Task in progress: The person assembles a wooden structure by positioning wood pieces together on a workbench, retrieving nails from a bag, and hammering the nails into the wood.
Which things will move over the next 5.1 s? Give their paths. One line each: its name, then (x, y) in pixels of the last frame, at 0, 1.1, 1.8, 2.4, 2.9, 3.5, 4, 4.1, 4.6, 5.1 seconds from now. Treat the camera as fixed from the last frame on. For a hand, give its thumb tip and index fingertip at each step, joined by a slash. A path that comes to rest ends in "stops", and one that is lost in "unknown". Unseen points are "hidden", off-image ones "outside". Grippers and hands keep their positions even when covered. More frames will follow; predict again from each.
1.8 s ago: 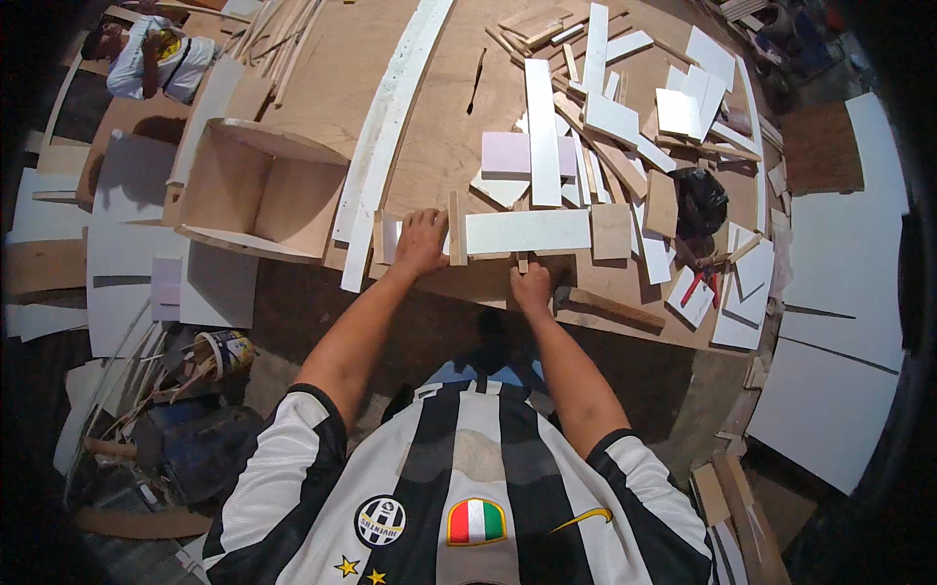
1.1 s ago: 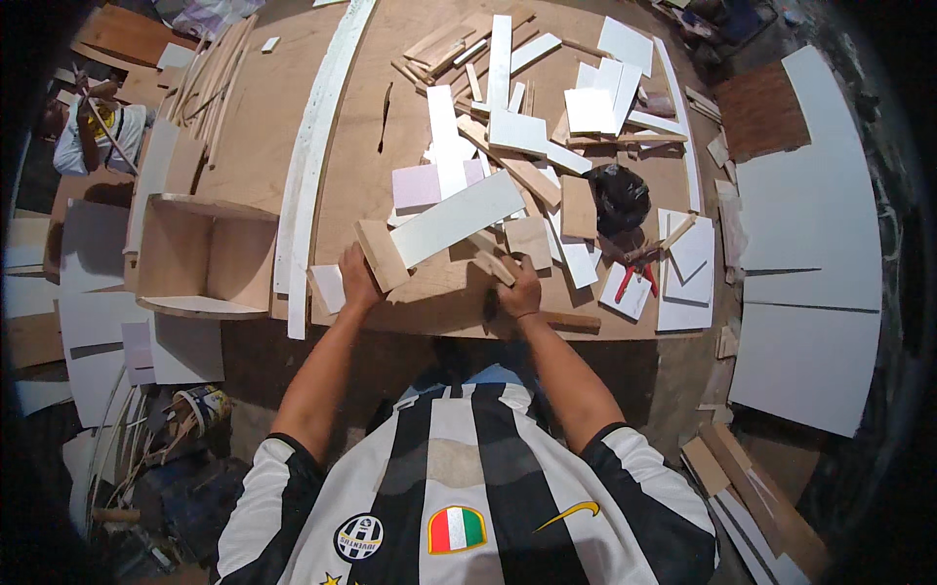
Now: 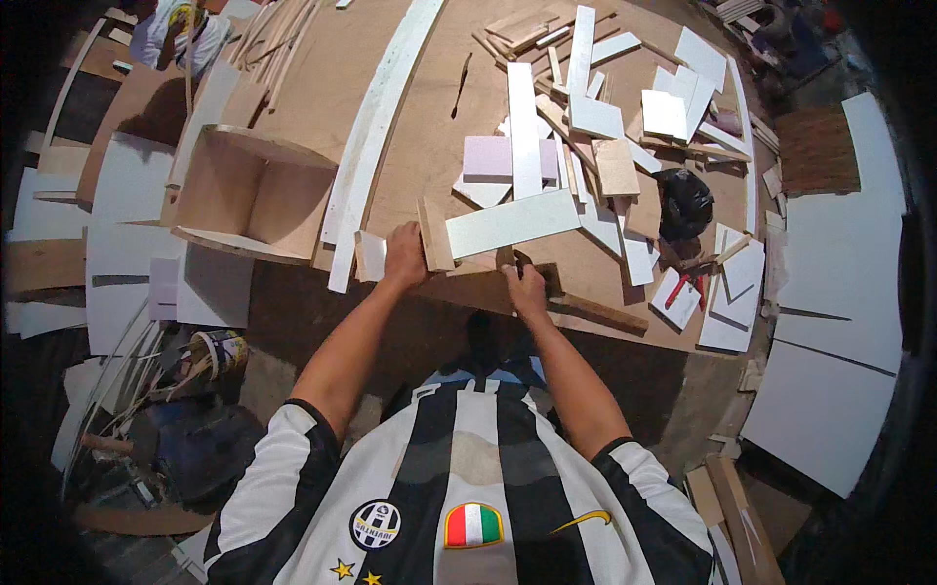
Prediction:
white board with wooden dividers: (468, 234) (468, 245) (465, 245) (467, 245) (466, 248) (465, 249) (463, 253) (463, 252) (465, 239) (465, 239)
light plywood block: (615, 167) (615, 167) (615, 167) (615, 167) (615, 167) (615, 167) (615, 158) (609, 161) (609, 159) (586, 173)
square plywood block: (520, 265) (498, 265) (500, 266) (504, 267) (502, 265) (502, 265) (502, 265) (502, 265) (502, 265) hidden
tan plywood block: (643, 208) (643, 208) (643, 208) (643, 208) (643, 208) (643, 208) (632, 186) (629, 182) (616, 159) (603, 172)
left hand: (436, 256)/(421, 228) (432, 261)/(428, 230) (431, 261)/(427, 233) (428, 261)/(424, 231) (426, 265)/(420, 232) (423, 268)/(420, 233) (422, 284)/(416, 240) (420, 293)/(415, 248) (397, 266)/(378, 256) (593, 136)/(581, 124)
right hand: (505, 264)/(514, 271) (488, 273)/(500, 272) (490, 276)/(503, 279) (492, 280)/(510, 277) (511, 283)/(533, 270) (619, 214)/(657, 201) (592, 180)/(625, 155) (587, 182)/(619, 155) (608, 188)/(622, 158) (602, 203)/(586, 173)

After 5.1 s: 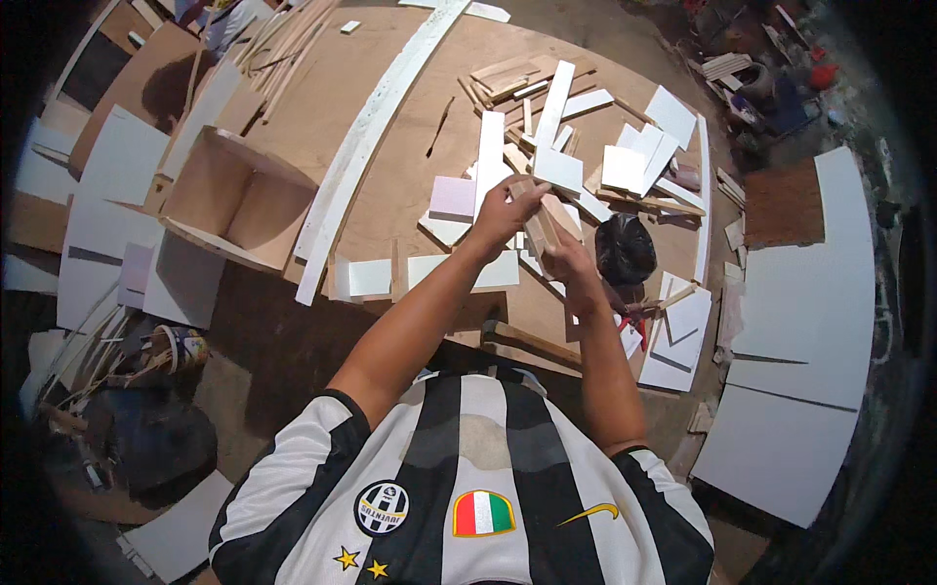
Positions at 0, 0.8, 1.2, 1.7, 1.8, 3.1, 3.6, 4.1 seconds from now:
light plywood block: (539, 222) (525, 269) (528, 270) (568, 255) (569, 257) (554, 269) stops
tan plywood block: (553, 222) (531, 272) (538, 272) (566, 259) (568, 260) hidden hidden hidden
small white square panel: (624, 168) (624, 168) (624, 168) (624, 168) (624, 168) (624, 168) (589, 142) (589, 135)
left hand: (548, 191)/(542, 179) (520, 231)/(515, 222) (543, 263)/(532, 223) (553, 257)/(531, 242) (556, 255)/(536, 243) (533, 177)/(514, 167) (582, 186)/(573, 177) (571, 192)/(557, 185)
right hand: (549, 249)/(541, 222) (564, 265)/(534, 258) (528, 306)/(536, 255) (552, 281)/(580, 249) (554, 282)/(582, 250) (554, 189)/(569, 182) (582, 186)/(593, 180) (587, 200)/(603, 197)

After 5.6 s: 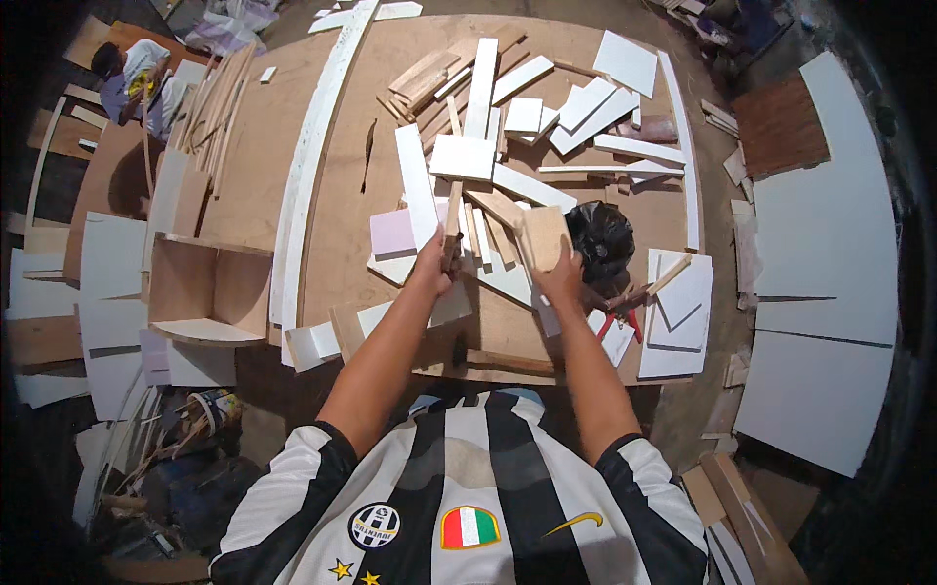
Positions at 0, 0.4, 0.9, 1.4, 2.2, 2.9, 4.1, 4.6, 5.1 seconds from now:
brown plywood rectangle: (452, 219) (471, 198) stops
left hand: (440, 223)/(461, 231) (454, 206)/(440, 203) (421, 352)/(417, 347) (421, 339)/(423, 342) (432, 330)/(432, 340) stops
right hand: (536, 274)/(565, 235) (539, 271)/(562, 240) (446, 350)/(447, 307) (420, 291)/(429, 262) (419, 282)/(425, 278) (428, 297)/(432, 284) (425, 300)/(427, 288) stops

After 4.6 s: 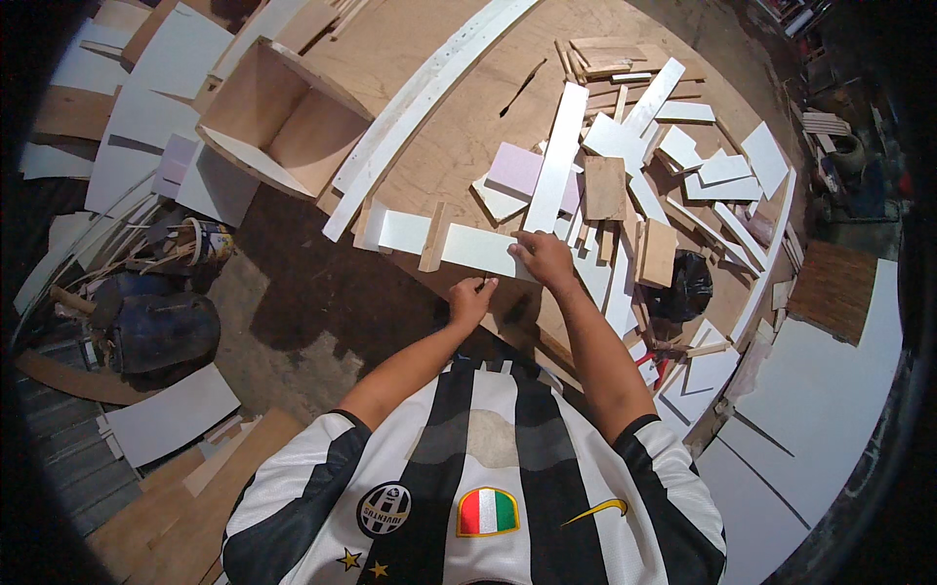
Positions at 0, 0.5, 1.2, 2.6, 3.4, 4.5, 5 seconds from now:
black plastic bag: (684, 285) (684, 285) (684, 285) (671, 277) (704, 294) (699, 285) (687, 295)
left hand: (498, 281)/(483, 281) (497, 281)/(482, 289) (496, 291)/(478, 283) (659, 306)/(658, 290) (684, 308)/(673, 295) (671, 264)/(674, 267) (673, 266)/(681, 275)
right hand: (512, 249)/(518, 239) (510, 250)/(515, 239) (524, 253)/(535, 233) (676, 282)/(680, 272) (695, 301)/(702, 305) (721, 294)/(729, 278) (703, 297)/(697, 292)

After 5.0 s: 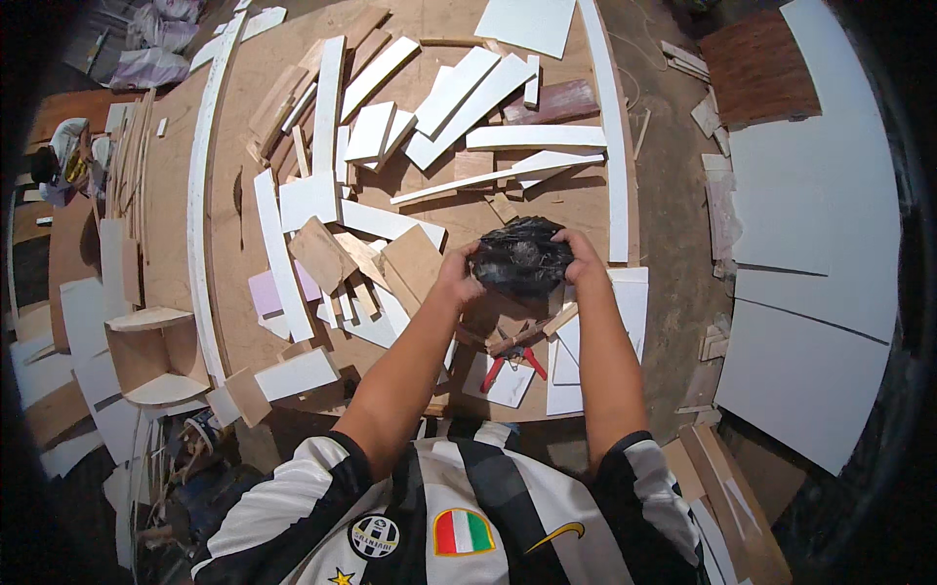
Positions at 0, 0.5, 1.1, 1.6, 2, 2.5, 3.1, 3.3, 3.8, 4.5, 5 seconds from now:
wooden-handled hammer: (426, 404) (426, 404) (426, 404) (426, 404) (426, 404) (426, 404) (426, 404) (426, 404) (438, 401) (399, 394) (388, 399)
small metal nails: hidden hidden hidden hidden (514, 227) (498, 241) (435, 290) (384, 323) (378, 356) (290, 359) (290, 356)
left hand: (482, 238)/(499, 240) (494, 248)/(482, 237) (492, 271)/(474, 245) (478, 255)/(476, 225) (481, 247)/(479, 229) (496, 249)/(493, 242) (428, 290)/(430, 278) (384, 317)/(385, 314) (377, 355)/(379, 347) (291, 358)/(290, 353) (293, 353)/(290, 349)
right hand: (554, 235)/(545, 234) (538, 252)/(538, 236) (533, 210)/(538, 210) (494, 243)/(500, 235) (513, 227)/(516, 225) (504, 237)/(506, 233) (446, 297)/(450, 285) (480, 313)/(484, 302) (419, 399)/(420, 383) (410, 411)/(419, 394) (398, 420)/(409, 402)

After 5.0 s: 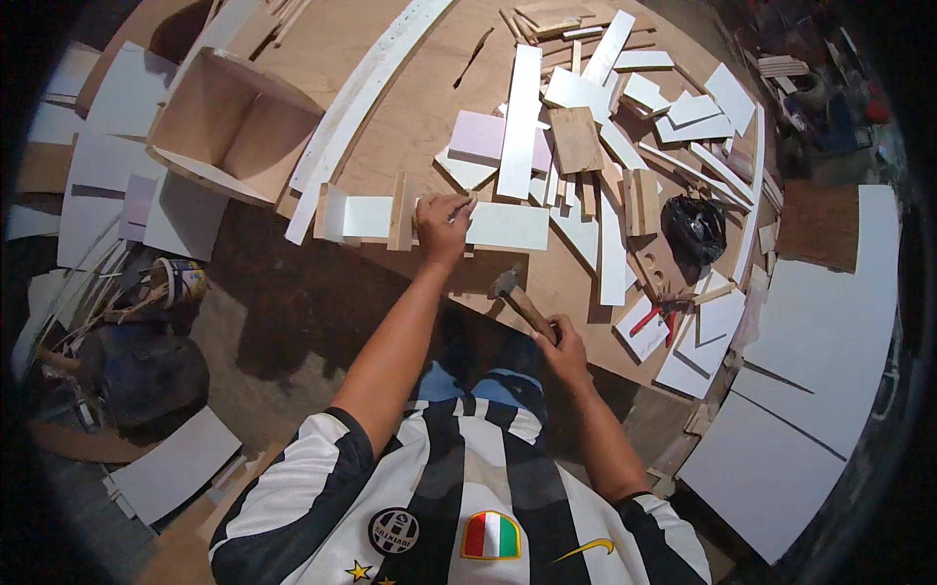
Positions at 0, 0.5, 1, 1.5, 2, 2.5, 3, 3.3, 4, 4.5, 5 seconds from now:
wooden-handled hammer: (529, 310) (524, 306) (522, 273) (528, 262) (529, 262) (528, 259) (523, 244) (508, 237) (506, 230) (499, 234) (507, 232)
right hand: (536, 334)/(549, 321) (530, 331)/(542, 319) (527, 308)/(534, 299) (533, 294)/(537, 290) (534, 297)/(540, 294) (534, 293)/(540, 289) (527, 281)/(534, 261) (518, 275)/(528, 235) stops

